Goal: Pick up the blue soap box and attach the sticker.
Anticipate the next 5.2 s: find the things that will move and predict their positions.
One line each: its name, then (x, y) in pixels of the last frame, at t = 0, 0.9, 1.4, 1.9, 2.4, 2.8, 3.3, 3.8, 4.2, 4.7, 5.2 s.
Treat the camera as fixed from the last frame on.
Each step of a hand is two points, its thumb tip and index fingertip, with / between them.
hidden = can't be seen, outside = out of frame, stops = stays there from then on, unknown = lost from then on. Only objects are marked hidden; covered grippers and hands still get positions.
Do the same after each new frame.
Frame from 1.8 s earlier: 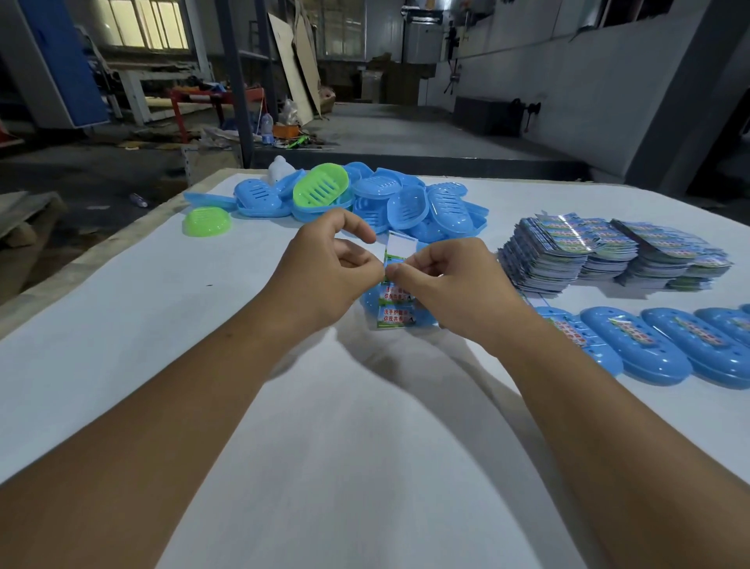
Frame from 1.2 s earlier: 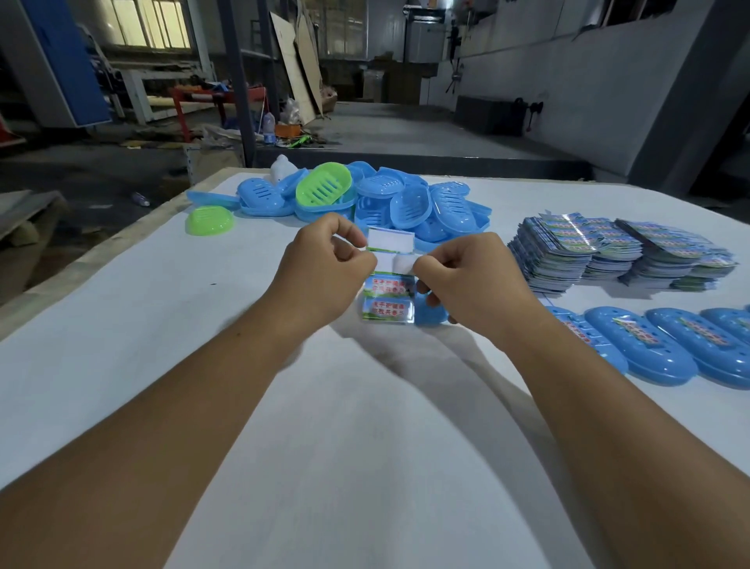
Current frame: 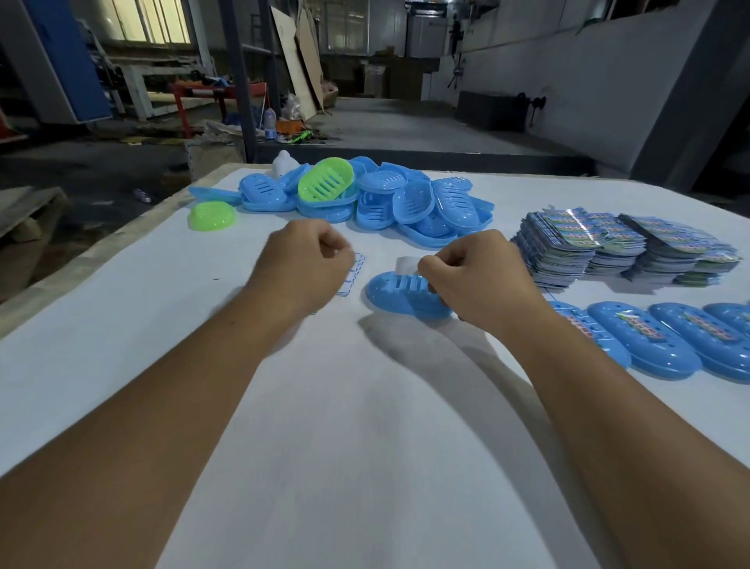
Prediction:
blue slotted soap box: (410, 294) (410, 294) (410, 294) (410, 294) (410, 294) (416, 299) (415, 298) (427, 300) (514, 348) (569, 350) (578, 322)
sticker backing sheet: (334, 272) (294, 289) stops
colorful label sticker: (408, 265) (408, 258) (412, 255) (414, 278) (413, 282) (412, 282) (411, 283) (422, 292) hidden hidden hidden
left hand: (347, 247)/(345, 253) (397, 245)/(397, 261) (393, 240)/(392, 264) (397, 272)/(398, 283) (391, 273)/(394, 280) (406, 271)/(392, 277) (406, 271)/(384, 261) (379, 249)/(384, 253) (386, 270)/(392, 266) (386, 271)/(394, 269) (343, 234)/(346, 235)
right hand: (435, 265)/(444, 286) (426, 256)/(438, 283) (434, 255)/(433, 278) (433, 275)/(452, 291) (426, 279)/(442, 297) (425, 277)/(446, 298) (416, 275)/(450, 284) (396, 307)/(393, 265) (465, 327)/(496, 323) (532, 312)/(507, 285) (414, 311)/(412, 299)

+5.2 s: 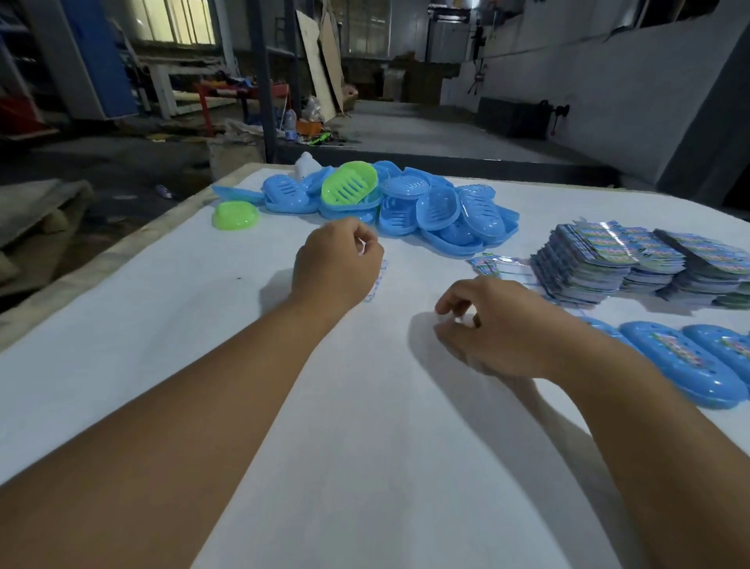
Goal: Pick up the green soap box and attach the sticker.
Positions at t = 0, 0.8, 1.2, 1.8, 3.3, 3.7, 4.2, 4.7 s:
green slotted soap box: (236, 215) (245, 220) (326, 208) (428, 279) (428, 306) stops
sticker backing sheet: (320, 295) (320, 295) (320, 295) (320, 295) (320, 295) (333, 289) (376, 230) (409, 247)
colorful label sticker: (316, 298) (316, 298) (316, 298) hidden hidden hidden hidden (407, 258)
colorful label sticker: (315, 312) (315, 312) (315, 312) (315, 312) (315, 312) (329, 317) (363, 304) (408, 286)
left hand: (368, 240)/(371, 241) (263, 227)/(219, 203) (315, 184)/(304, 208) (382, 224)/(367, 281) (350, 252)/(330, 252) (339, 288)/(319, 274) (344, 220)/(350, 230) (405, 263)/(429, 254)
right hand: (438, 321)/(436, 309) (431, 322)/(435, 318) (434, 306)/(434, 280) (414, 315)/(437, 249) (419, 325)/(434, 276) (421, 321)/(433, 272) (433, 268)/(439, 256) (402, 256)/(417, 254)

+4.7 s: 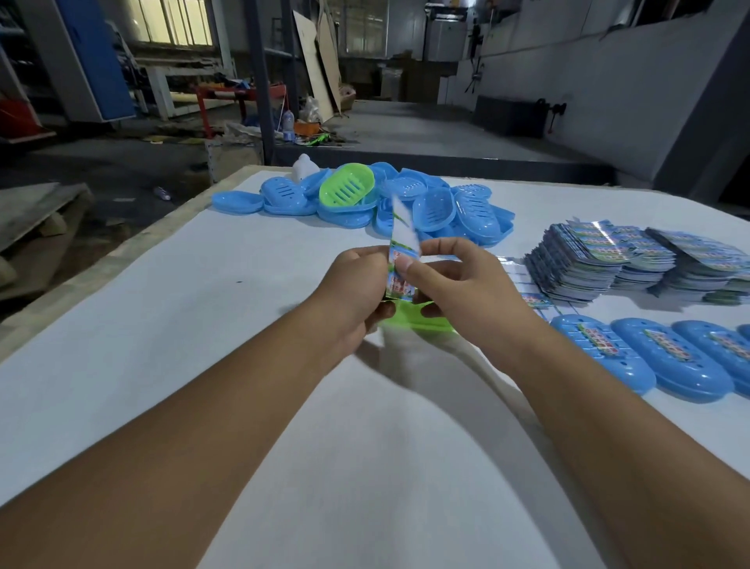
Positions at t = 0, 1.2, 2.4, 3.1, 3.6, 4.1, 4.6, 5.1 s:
sticker backing sheet: (402, 250) (427, 251) (429, 243) (414, 240) (419, 244) (408, 248) (440, 246) (419, 263)
colorful label sticker: (402, 260) (422, 267) (427, 256) (414, 252) (421, 256) (417, 259) hidden hidden
colorful label sticker: (401, 289) (418, 290) (425, 279) (412, 278) (419, 283) (415, 288) (440, 278) (419, 290)
left hand: (400, 265)/(423, 256) (409, 265)/(413, 278) (407, 253)/(410, 265) (404, 244)/(397, 247) (418, 255)/(416, 260) (415, 262)/(410, 269) (375, 254)/(364, 268) (332, 226)/(323, 245)
right hand: (396, 259)/(412, 256) (426, 267)/(424, 283) (446, 260)/(434, 270) (429, 248)/(419, 258) (431, 250)/(422, 263) (428, 252)/(424, 279) (472, 244)/(465, 268) (452, 262)/(454, 289)

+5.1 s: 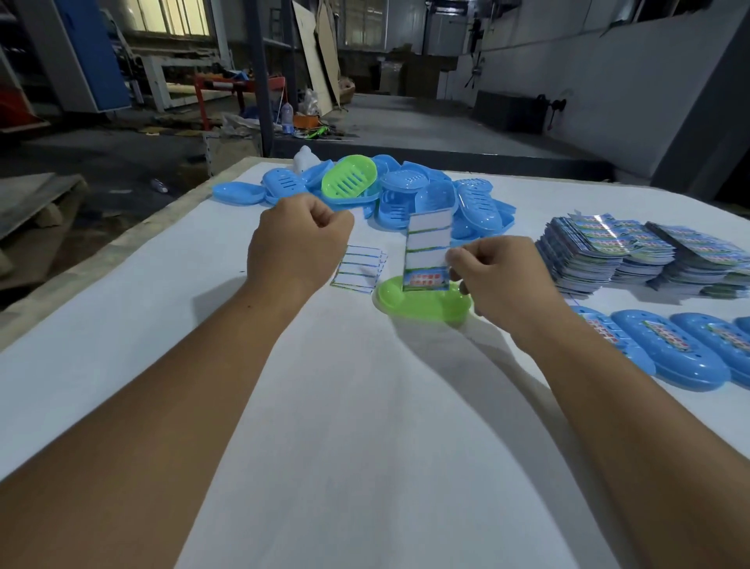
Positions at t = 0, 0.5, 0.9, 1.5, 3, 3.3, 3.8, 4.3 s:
sticker backing sheet: (428, 250) (324, 296) stops
colorful label sticker: hidden hidden (391, 247) (403, 245) (427, 282) (426, 285) hidden hidden
colorful label sticker: (425, 279) (318, 316) stops
left hand: (338, 216)/(328, 235) (343, 216)/(338, 225) (384, 242)/(378, 253) (387, 238)/(386, 254) (410, 275)/(400, 294) (406, 278)/(398, 291) (420, 274)/(389, 283) (419, 272)/(395, 281)
right hand: (456, 253)/(458, 280) (383, 263)/(380, 291) (401, 252)/(388, 261) (426, 249)/(423, 268) (437, 276)/(463, 298) (434, 281)/(455, 299) (434, 276)/(460, 289) (430, 273)/(476, 281)

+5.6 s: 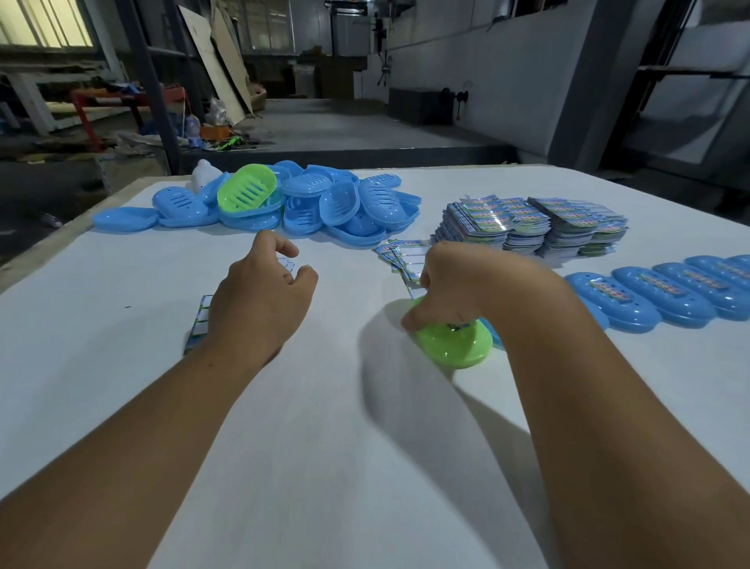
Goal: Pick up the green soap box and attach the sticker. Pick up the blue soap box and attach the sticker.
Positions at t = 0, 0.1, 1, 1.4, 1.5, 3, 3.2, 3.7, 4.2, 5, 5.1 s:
green slotted soap box: (451, 337) (465, 333) (501, 310) stops
blue slotted soap box: (339, 203) (339, 203) (339, 203) (339, 203) (339, 201) (335, 254) (334, 263) (333, 296) (327, 303) stops
sticker backing sheet: (202, 323) (202, 323) (202, 323) (202, 323) (202, 323) (202, 323) (202, 323) (202, 323) (202, 320) (280, 245) (290, 241)
colorful label sticker: (457, 325) (475, 321) (484, 308) (488, 302) stops
colorful label sticker: hidden hidden (196, 344) (196, 344) (196, 344) (196, 344) (196, 344) (196, 344) (224, 341) (306, 280) (313, 273)
left hand: (303, 265)/(293, 254) (302, 265)/(293, 256) (298, 264)/(298, 263) (339, 221)/(331, 201) (346, 223)/(335, 207) (295, 233)/(310, 255) (291, 244)/(306, 261) (238, 245)/(229, 254) (257, 318)/(217, 282) (303, 249)/(304, 250) (300, 257)/(297, 248)
right hand: (405, 321)/(440, 307) (420, 318)/(431, 287) (351, 309)/(344, 307) (343, 305)/(343, 303) (343, 304)/(342, 302) (338, 280)/(349, 213) (325, 282)/(326, 230) (326, 311)/(321, 272) (319, 323)/(318, 278) (319, 267)/(325, 243) (326, 259)/(333, 232)

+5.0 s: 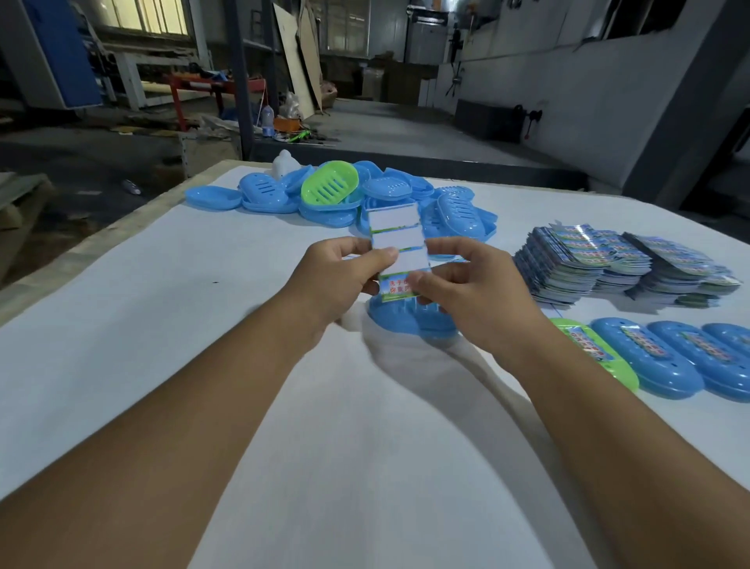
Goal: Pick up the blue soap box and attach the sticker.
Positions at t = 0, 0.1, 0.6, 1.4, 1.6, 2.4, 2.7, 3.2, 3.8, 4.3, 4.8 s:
sticker backing sheet: (400, 250) (409, 247) (411, 249) (405, 248) (406, 241) (329, 278) (322, 278) (310, 278) stops
colorful label sticker: (400, 286) (407, 281) (410, 282) (404, 284) (411, 275) (427, 266) (424, 269) (421, 265) (416, 259) (420, 290) (418, 300)
left hand: (397, 254)/(394, 255) (391, 262)/(388, 252) (391, 280)/(386, 254) (392, 279)/(382, 258) (378, 271)/(388, 266) (316, 279)/(311, 276) (375, 257)/(370, 264) (416, 262)/(419, 274) (410, 243)/(407, 256) (405, 283)/(401, 296) (401, 295)/(397, 305)
right hand: (409, 275)/(421, 251) (417, 267)/(429, 242) (421, 264)/(434, 239) (416, 278)/(419, 301) (432, 269)/(439, 293) (454, 264)/(457, 284) (448, 263)/(445, 284) (428, 264)/(428, 283) (435, 261)/(443, 287) (436, 284)/(469, 311) (432, 293)/(450, 315)

